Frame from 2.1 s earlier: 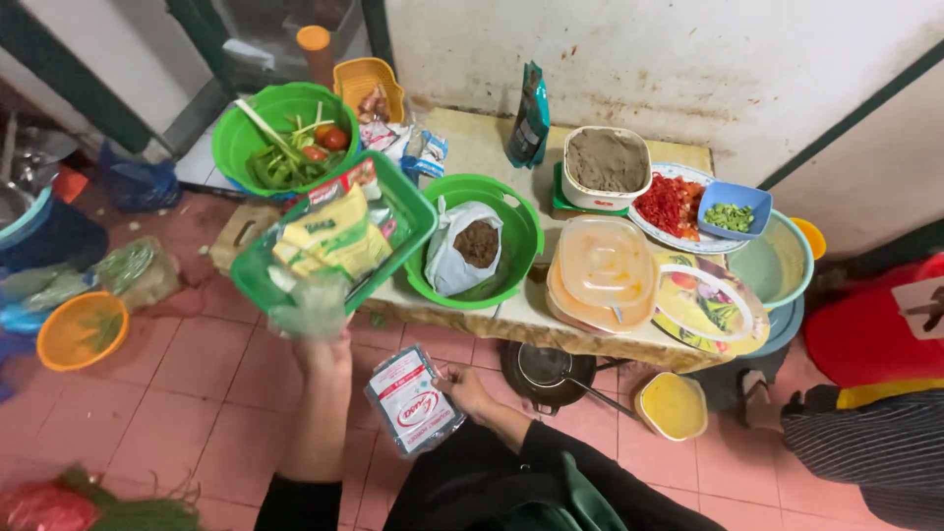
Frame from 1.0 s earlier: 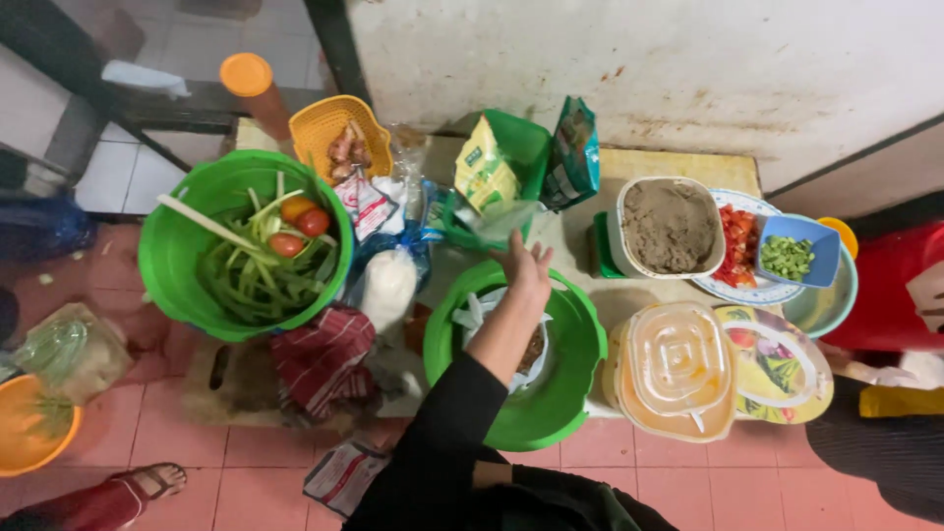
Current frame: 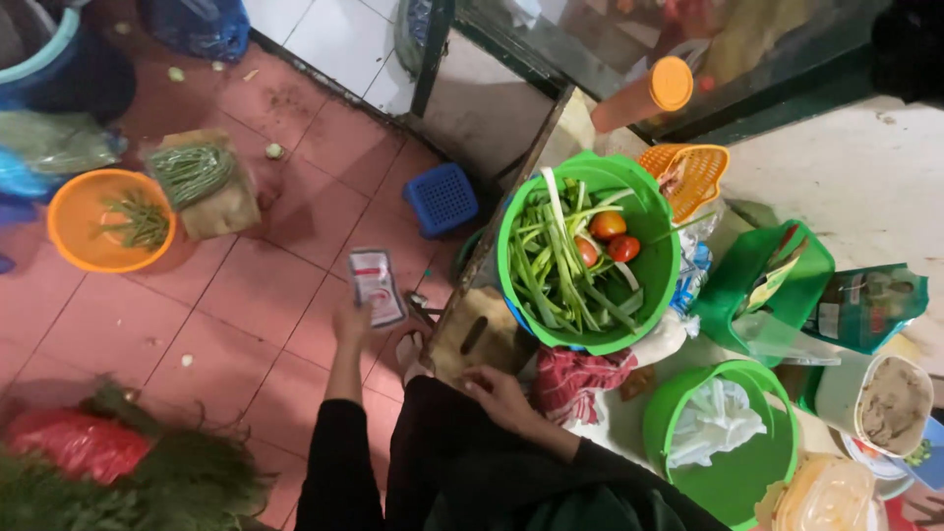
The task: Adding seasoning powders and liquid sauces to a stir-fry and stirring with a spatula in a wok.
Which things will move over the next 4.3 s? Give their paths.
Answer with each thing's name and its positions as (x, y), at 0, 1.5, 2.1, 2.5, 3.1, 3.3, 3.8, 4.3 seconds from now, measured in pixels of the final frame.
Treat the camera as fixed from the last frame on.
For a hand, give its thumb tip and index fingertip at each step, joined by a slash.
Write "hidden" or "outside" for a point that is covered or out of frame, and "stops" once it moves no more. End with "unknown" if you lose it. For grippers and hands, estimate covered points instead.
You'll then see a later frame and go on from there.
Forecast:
white and red Sasa seasoning packet: (668, 249) (668, 249) (668, 249) (668, 249) (668, 249) (668, 249) (656, 229) (743, 276)
yellow seasoning sachets: (773, 271) (773, 271) (773, 271) (773, 271) (796, 290) (801, 292) (786, 287) (758, 291)
left hand: (369, 304)/(363, 295) (662, 444)/(703, 407) (707, 293)/(704, 267) (715, 289)/(716, 268) (786, 337)/(795, 319) (793, 334)/(805, 316) (663, 255)/(669, 236) (717, 251)/(729, 243)
right hand: (465, 384)/(462, 372) (669, 371)/(629, 343) (720, 355)/(741, 338) (819, 344)/(819, 344) (797, 356)/(796, 357) (792, 354)/(792, 352) (807, 347)/(824, 320) (792, 394)/(808, 382)

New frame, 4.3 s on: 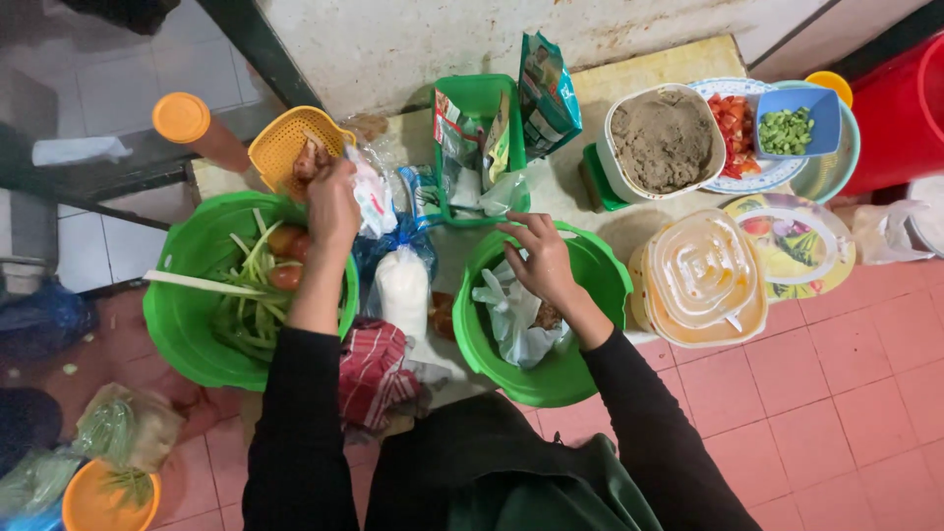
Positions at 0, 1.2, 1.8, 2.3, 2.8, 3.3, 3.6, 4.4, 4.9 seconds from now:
white and red Sasa seasoning packet: (369, 195) (248, 480) (278, 473) (307, 506) (315, 478) (326, 482) (334, 484) (278, 441) (276, 429)
red checked cloth: (375, 373) (361, 342) (397, 313) (406, 328) stops
wooden cutting board: (277, 421) (277, 421) (277, 421) (321, 400) (310, 400) (317, 395) (319, 408) stops
red-handled knife: hidden hidden hidden hidden hidden (353, 444) (412, 477) (371, 401) (342, 405)
left hand: (354, 186)/(356, 172) (232, 488)/(236, 488) (260, 475)/(262, 482) (304, 498)/(306, 488) (307, 476)/(306, 474) (316, 484)/(316, 479) (334, 482)/(338, 470) (307, 390)/(309, 387) (330, 404)/(326, 388)
right hand: (504, 243)/(493, 226) (377, 361)/(375, 360) (427, 363)/(406, 336) (405, 396)/(407, 392) (379, 425)/(375, 406) (397, 440)/(395, 435) (436, 461)/(440, 459) (364, 410)/(381, 374) (360, 447)/(352, 399)

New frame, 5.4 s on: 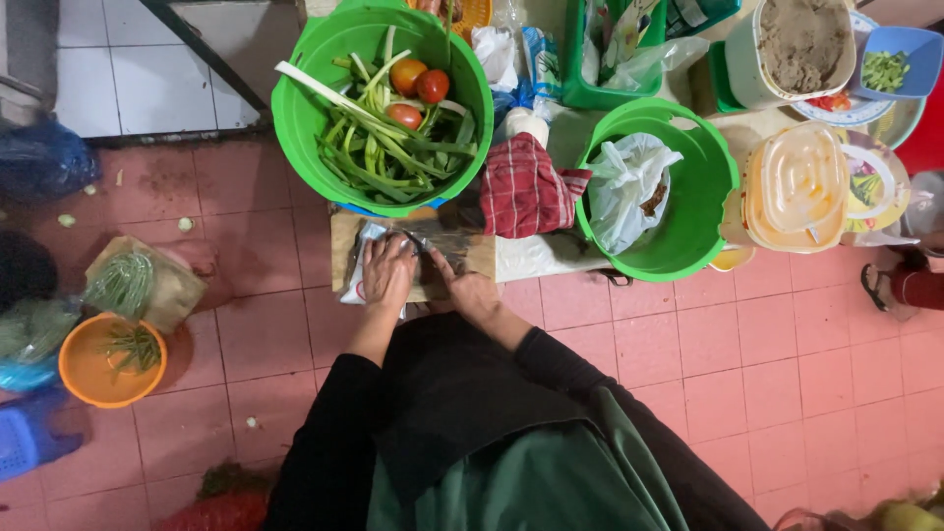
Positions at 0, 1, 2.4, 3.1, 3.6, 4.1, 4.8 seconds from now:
white and red Sasa seasoning packet: (370, 267) (390, 267) (415, 245) (414, 246) (421, 260) (438, 263) (425, 257)
red-handled knife: (426, 252) (460, 231) (473, 232) (462, 246) (427, 231) (480, 211) (465, 243)
left hand: (415, 259)/(412, 244) (397, 233)/(393, 209) (416, 220)/(418, 217) (409, 226)/(409, 220) (424, 235)/(426, 238) (450, 252)/(454, 254) (446, 233)/(445, 226)
right hand: (438, 303)/(439, 251) (454, 242)/(447, 215) (484, 252)/(487, 242) (465, 262)/(458, 239) (436, 224)/(439, 235) (488, 232)/(492, 227) (489, 271)/(480, 253)

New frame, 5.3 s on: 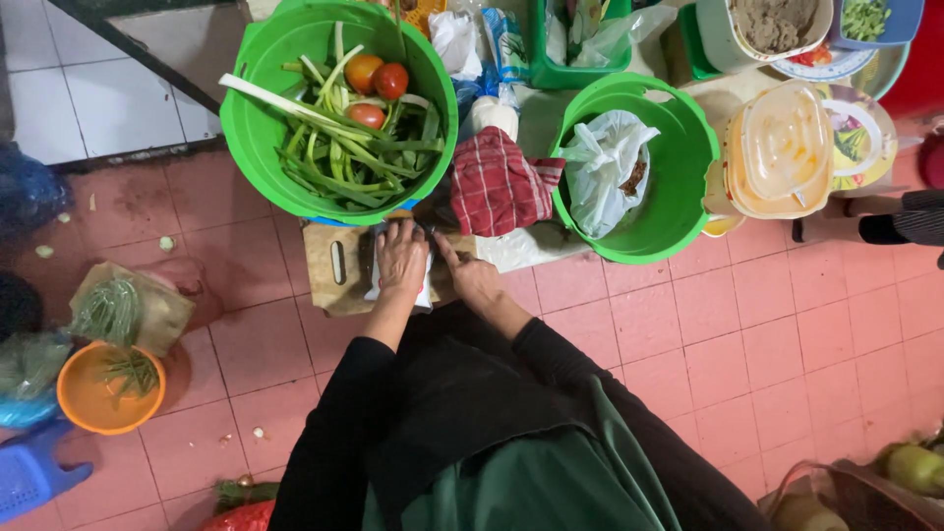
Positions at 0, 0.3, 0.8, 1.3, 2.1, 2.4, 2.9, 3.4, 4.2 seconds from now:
white and red Sasa seasoning packet: (406, 270) (407, 268) (414, 263) (443, 292) outside outside outside outside outside
red-handled knife: (440, 248) (448, 251) (472, 245) (424, 233) hidden hidden hidden hidden hidden
left hand: (426, 243)/(418, 229) (427, 243)/(418, 231) (409, 231)/(411, 228) (448, 307)/(450, 315) (881, 530)/outside outside outside outside outside
right hand: (456, 264)/(441, 235) (472, 277)/(456, 250) (487, 263)/(467, 235) (445, 272)/(429, 255) outside/(829, 515) outside outside outside outside

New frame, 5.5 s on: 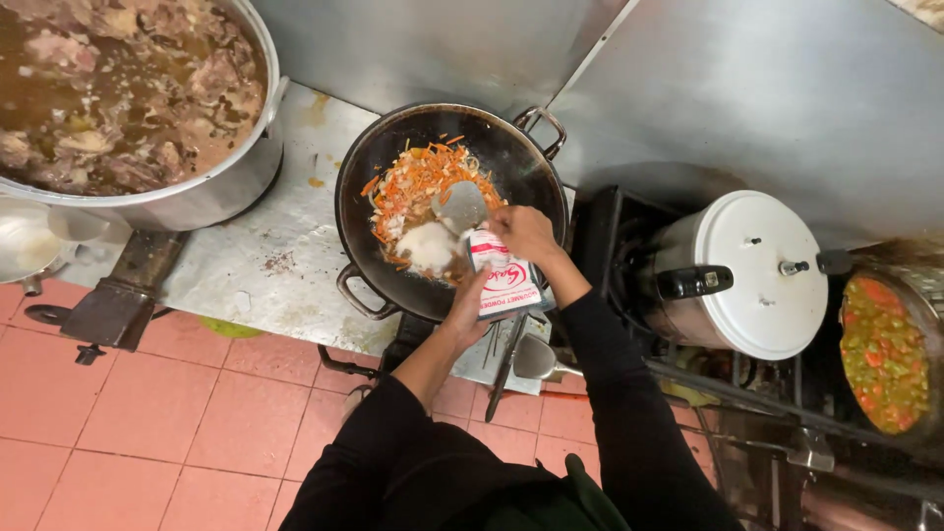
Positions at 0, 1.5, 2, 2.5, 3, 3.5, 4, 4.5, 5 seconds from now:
white and red Sasa seasoning packet: (503, 273) outside outside outside outside outside outside outside outside
left hand: (486, 259)/(493, 269) outside outside outside outside outside outside outside outside
right hand: (490, 228)/(494, 231) outside outside outside outside outside outside outside outside

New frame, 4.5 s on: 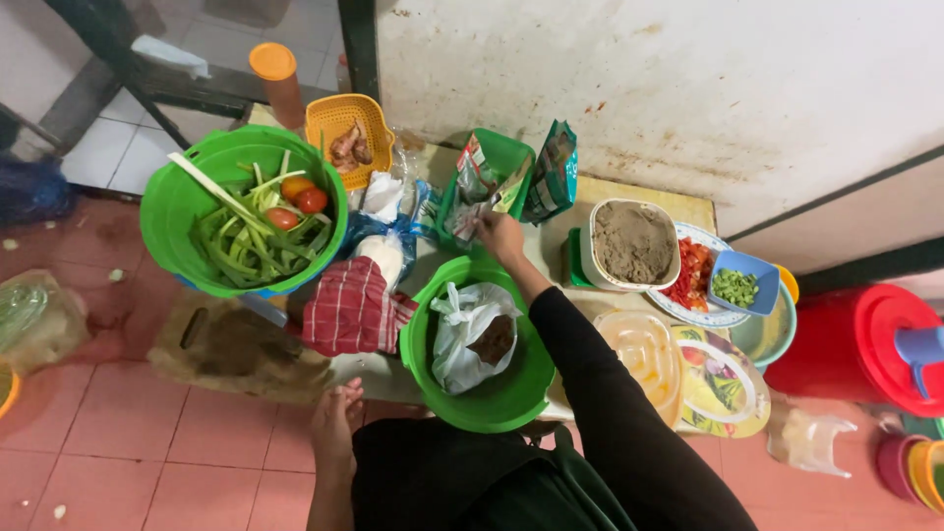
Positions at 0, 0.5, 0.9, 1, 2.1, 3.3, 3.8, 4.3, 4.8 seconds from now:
teal soy sauce pouch: (553, 173) (553, 173) (553, 173) (553, 173) (553, 173) (769, 326) outside outside outside
left hand: (339, 390)/(354, 393) (415, 361)/(406, 303) (423, 440)/(450, 384) (435, 408)/(446, 354) (515, 410)/(516, 364) (562, 417)/(577, 384) outside outside outside
right hand: (478, 221)/(484, 226) (406, 331)/(401, 322) (467, 413)/(445, 353) (456, 459)/(457, 373) (580, 360)/(560, 313) (866, 356)/(852, 366) outside outside outside

